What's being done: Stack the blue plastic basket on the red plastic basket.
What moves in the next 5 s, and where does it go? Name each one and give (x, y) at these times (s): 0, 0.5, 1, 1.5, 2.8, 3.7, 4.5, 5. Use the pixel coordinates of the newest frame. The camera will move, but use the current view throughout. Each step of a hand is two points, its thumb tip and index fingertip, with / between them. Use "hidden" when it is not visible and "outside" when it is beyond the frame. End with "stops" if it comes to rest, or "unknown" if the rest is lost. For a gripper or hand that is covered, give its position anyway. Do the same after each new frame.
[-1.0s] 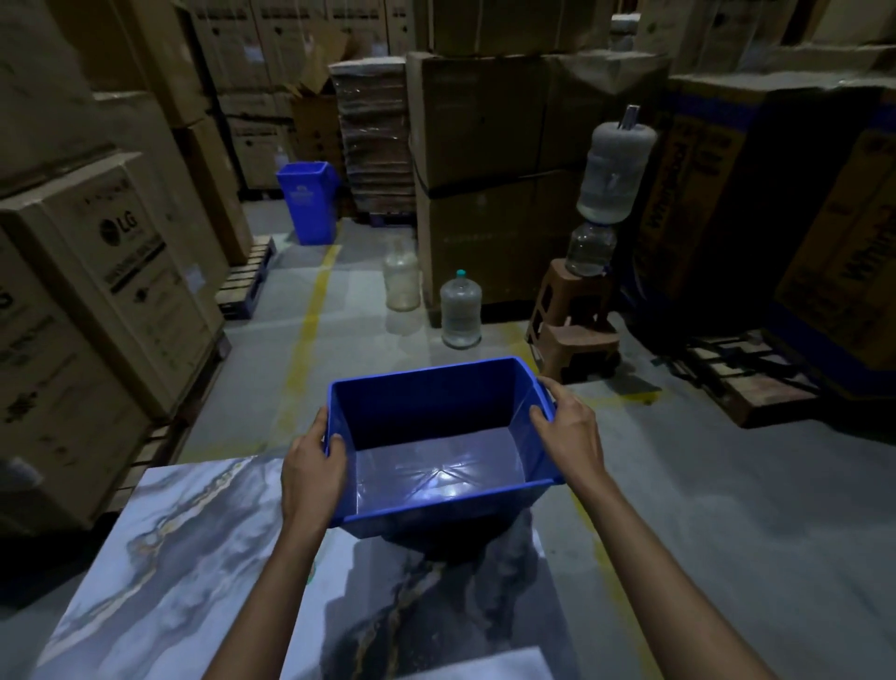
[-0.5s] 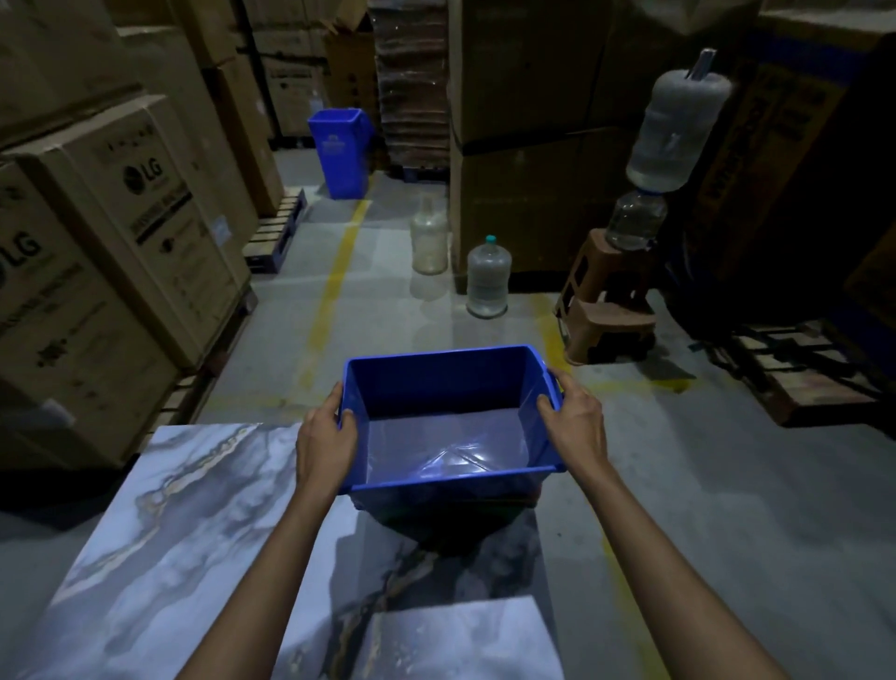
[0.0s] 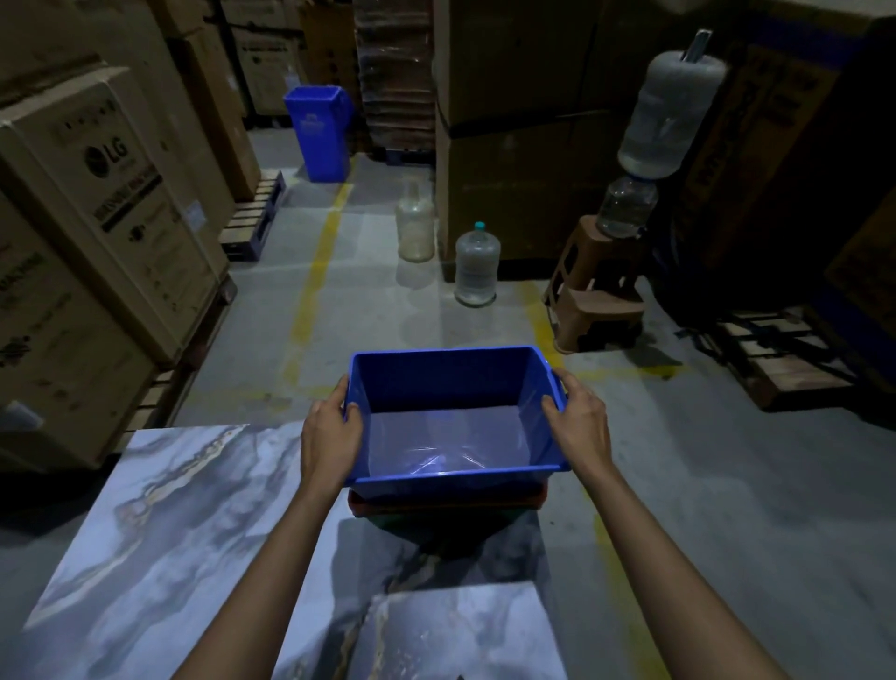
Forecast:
blue plastic basket: (455, 422) (449, 439) (448, 442) (450, 443) (456, 434) stops
left hand: (346, 405)/(346, 370) (355, 429)/(353, 400) (357, 433)/(355, 408) (362, 436)/(354, 407) (371, 416)/(365, 414) (367, 396)/(382, 433) (374, 382)/(375, 416) (374, 387)/(374, 416)
right hand: (549, 395)/(558, 367) (535, 425)/(547, 397) (531, 430)/(545, 404) (526, 425)/(529, 447) (538, 404)/(537, 444) (532, 394)/(535, 430) (531, 381)/(527, 430) (526, 385)/(533, 433)

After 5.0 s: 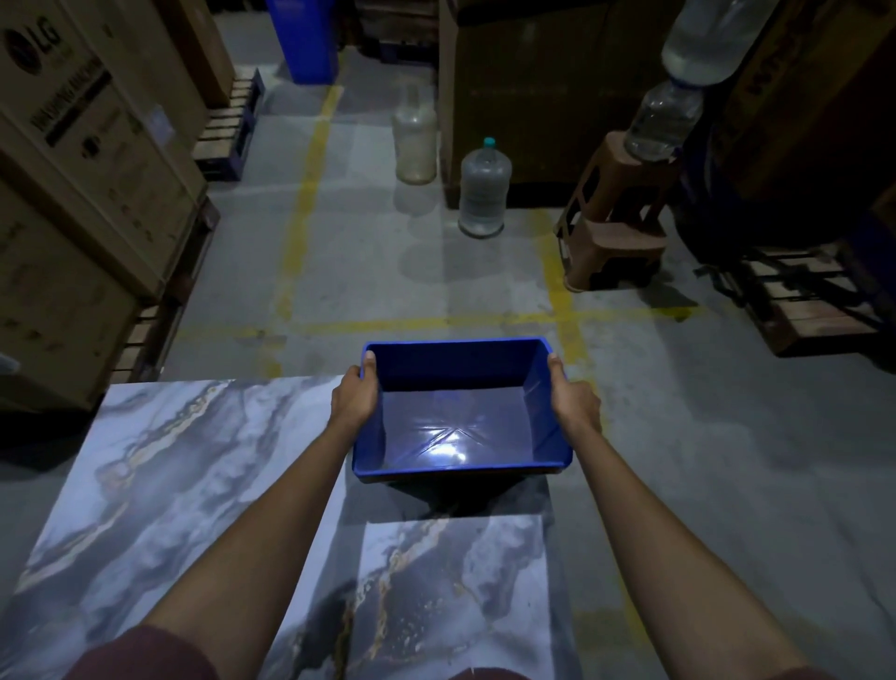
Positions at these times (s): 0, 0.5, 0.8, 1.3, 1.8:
left hand: (371, 352)/(372, 381) (371, 349)/(371, 383) (372, 371)/(366, 395) (367, 394)/(363, 405) (374, 412)/(351, 395)
right hand: (548, 353)/(551, 404) (550, 355)/(554, 402) (554, 373)/(555, 423) (553, 376)/(556, 425) (548, 399)/(582, 401)

